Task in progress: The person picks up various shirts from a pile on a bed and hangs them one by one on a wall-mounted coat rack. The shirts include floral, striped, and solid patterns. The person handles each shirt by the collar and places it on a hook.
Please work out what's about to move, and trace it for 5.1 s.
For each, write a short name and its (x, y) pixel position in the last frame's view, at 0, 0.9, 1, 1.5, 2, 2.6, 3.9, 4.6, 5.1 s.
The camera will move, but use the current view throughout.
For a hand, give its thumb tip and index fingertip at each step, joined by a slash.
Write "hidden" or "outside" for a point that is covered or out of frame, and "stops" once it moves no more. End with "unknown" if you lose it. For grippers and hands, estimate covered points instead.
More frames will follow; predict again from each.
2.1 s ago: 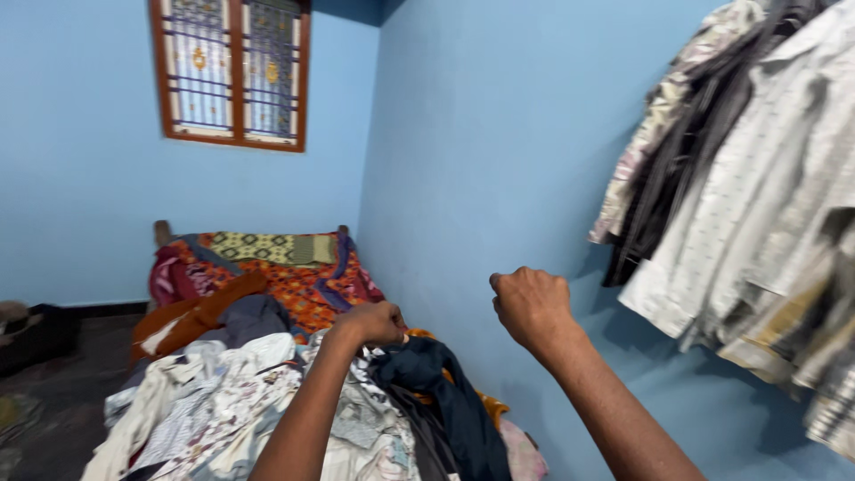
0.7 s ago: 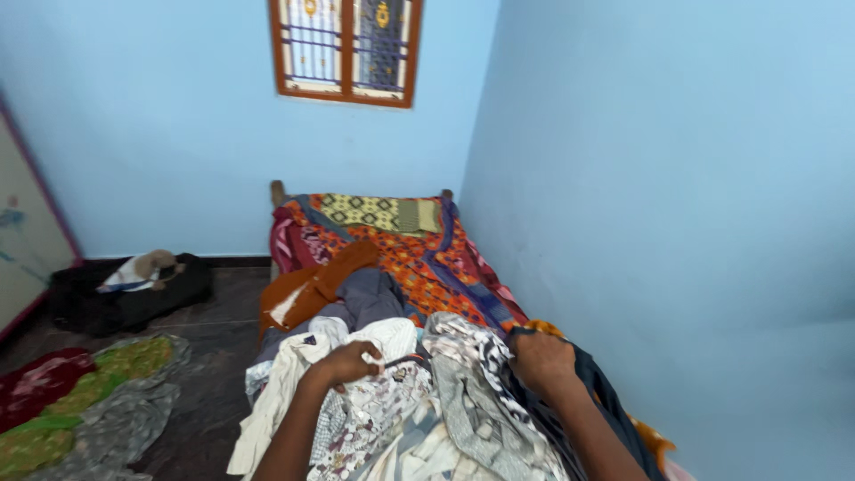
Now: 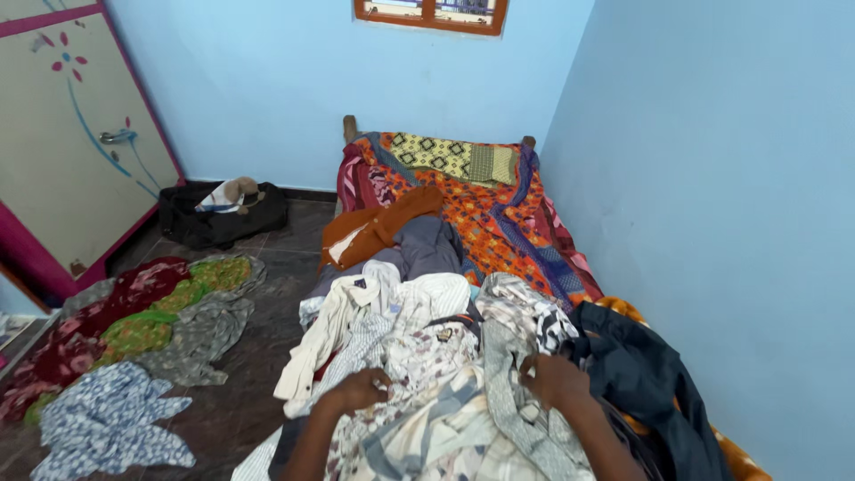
cream shirt with blue label: (329, 331) (329, 331) (329, 331) (331, 323) (329, 324) (322, 367) (485, 372) outside hidden
left hand: (390, 396)/(387, 385) (363, 344)/(366, 333) (344, 345)/(346, 336) (327, 370)/(324, 360) (320, 354)/(327, 350) (357, 396)/(366, 398) (588, 328)/(590, 306) outside unknown
right hand: (522, 377)/(522, 373) (423, 354)/(421, 353) (407, 344)/(405, 341) (342, 310)/(345, 304) (355, 319)/(363, 316) (352, 358)/(344, 346) (571, 316)/(555, 291) unknown

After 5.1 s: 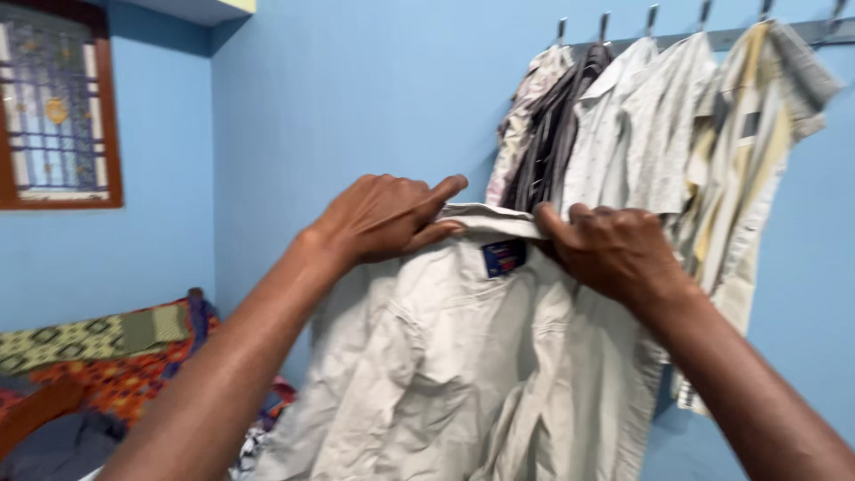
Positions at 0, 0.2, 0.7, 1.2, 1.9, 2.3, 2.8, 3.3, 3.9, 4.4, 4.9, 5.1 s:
cream shirt with blue label: (474, 361) (463, 357) (610, 318) (703, 286) (760, 215) (799, 176) (826, 175) (800, 195) (797, 218) (790, 219) (823, 215) (782, 215)
left hand: (457, 225)/(464, 187) (437, 205)/(491, 215) (544, 186)/(610, 206) (628, 175)/(692, 184) (737, 77)/(765, 74) (782, 15)/outside (802, 12)/outside (807, 17)/(806, 11) (803, 41)/(797, 46) (785, 61)/(790, 60) (801, 113)/(796, 90) (731, 130)/(722, 113)
right hand: (541, 232)/(567, 223) (549, 230)/(574, 218) (677, 216)/(701, 207) (774, 197)/(738, 184) outside outside outside outside outside outside outside outside

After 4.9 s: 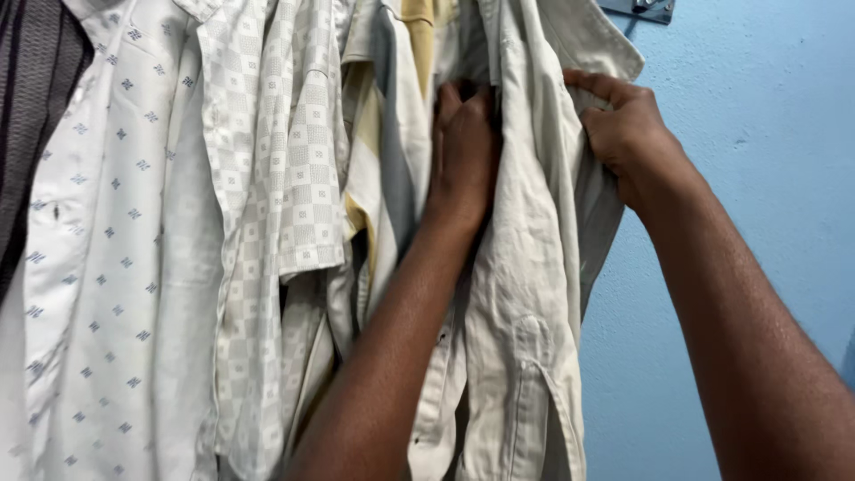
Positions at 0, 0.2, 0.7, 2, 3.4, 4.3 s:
cream shirt with blue label: (528, 254) (490, 259) (478, 257) (501, 283) (531, 287) (531, 287)
left hand: (488, 107)/(477, 74) (413, 123)/(398, 96) (335, 176)/(350, 158) (281, 389)/(298, 351) unknown
right hand: (581, 110)/(573, 81) (580, 122)/(566, 83) (546, 164)/(584, 115) (529, 351)/(534, 311) outside unknown

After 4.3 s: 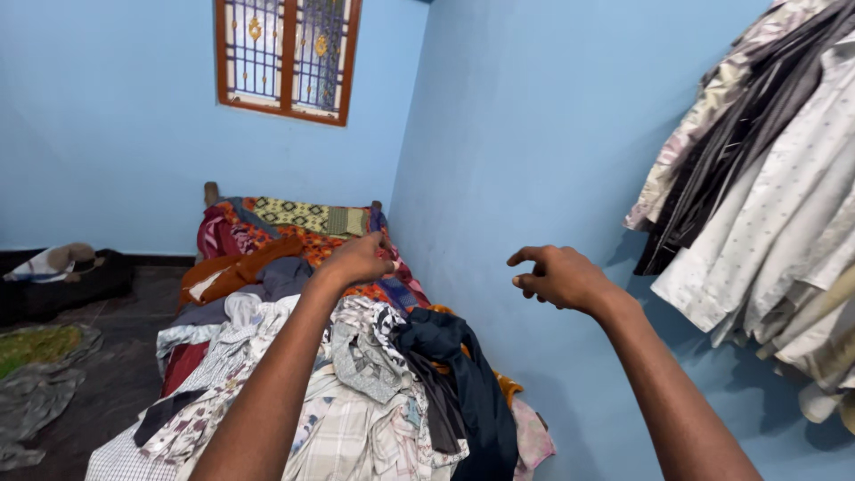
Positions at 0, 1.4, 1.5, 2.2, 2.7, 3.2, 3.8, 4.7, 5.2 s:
white shirt with maroon abstract print: (200, 421) (302, 355) (305, 356) (303, 380) (302, 380) (279, 402) (249, 427) (214, 428) (209, 407)
left hand: (394, 269)/(384, 246) (296, 365)/(293, 361) (302, 360)/(301, 354) (298, 374)/(287, 359) (302, 377)/(287, 351) (303, 388)/(296, 375) (294, 387)/(293, 385) (267, 365)/(260, 373) (174, 405)/(175, 397)
right hand: (519, 281)/(516, 267) (322, 346)/(323, 341) (324, 352)/(323, 348) (315, 369)/(316, 356) (319, 385)/(322, 373) (319, 394)/(317, 379) (310, 391)/(312, 377) (263, 391)/(254, 388) (242, 376)/(231, 369)

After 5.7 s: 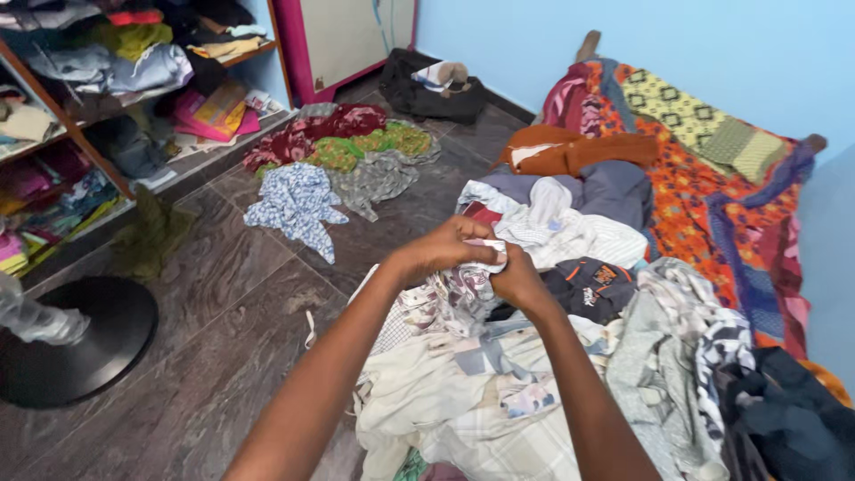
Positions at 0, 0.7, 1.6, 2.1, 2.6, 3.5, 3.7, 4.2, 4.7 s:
white shirt with maroon abstract print: (448, 297) (690, 328) hidden hidden hidden hidden hidden hidden hidden
left hand: (496, 261)/(497, 258) outside/(796, 139) unknown
right hand: (492, 271)/(481, 250) outside unknown

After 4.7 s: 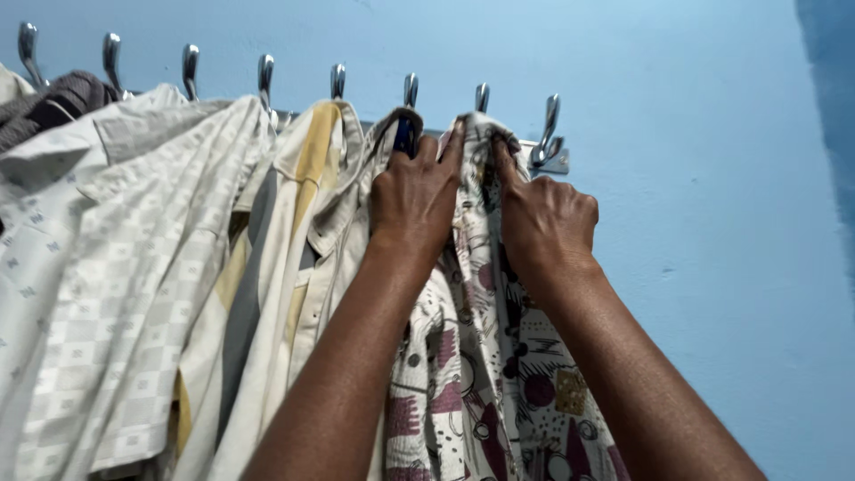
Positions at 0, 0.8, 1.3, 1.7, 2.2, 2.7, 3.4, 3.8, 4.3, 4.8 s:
cream shirt with blue label: (341, 254) (341, 254) (341, 254) (341, 254) (341, 254) (284, 264) (261, 333) (255, 343) (265, 357) (299, 340)
white shirt with maroon abstract print: (481, 327) (486, 308) (473, 325) (466, 333) (446, 347) (458, 354) (457, 360) (442, 359) (495, 368) (488, 365)
left hand: (424, 188)/(452, 130) (427, 172)/(458, 119) (415, 204)/(448, 153) (419, 219)/(427, 169) (399, 260)/(388, 255) (390, 313)/(369, 311) (375, 363)/(376, 303) (362, 343)/(351, 330) (357, 353)/(339, 360) (419, 394)/(421, 356)
right hand: (539, 196)/(505, 138) (543, 193)/(508, 135) (539, 239)/(514, 177) (506, 262)/(514, 276) (503, 292)/(522, 218) (531, 289)/(523, 228) (469, 233)/(527, 190) (464, 308)/(453, 239) (515, 329)/(485, 282) (450, 355)/(477, 306)

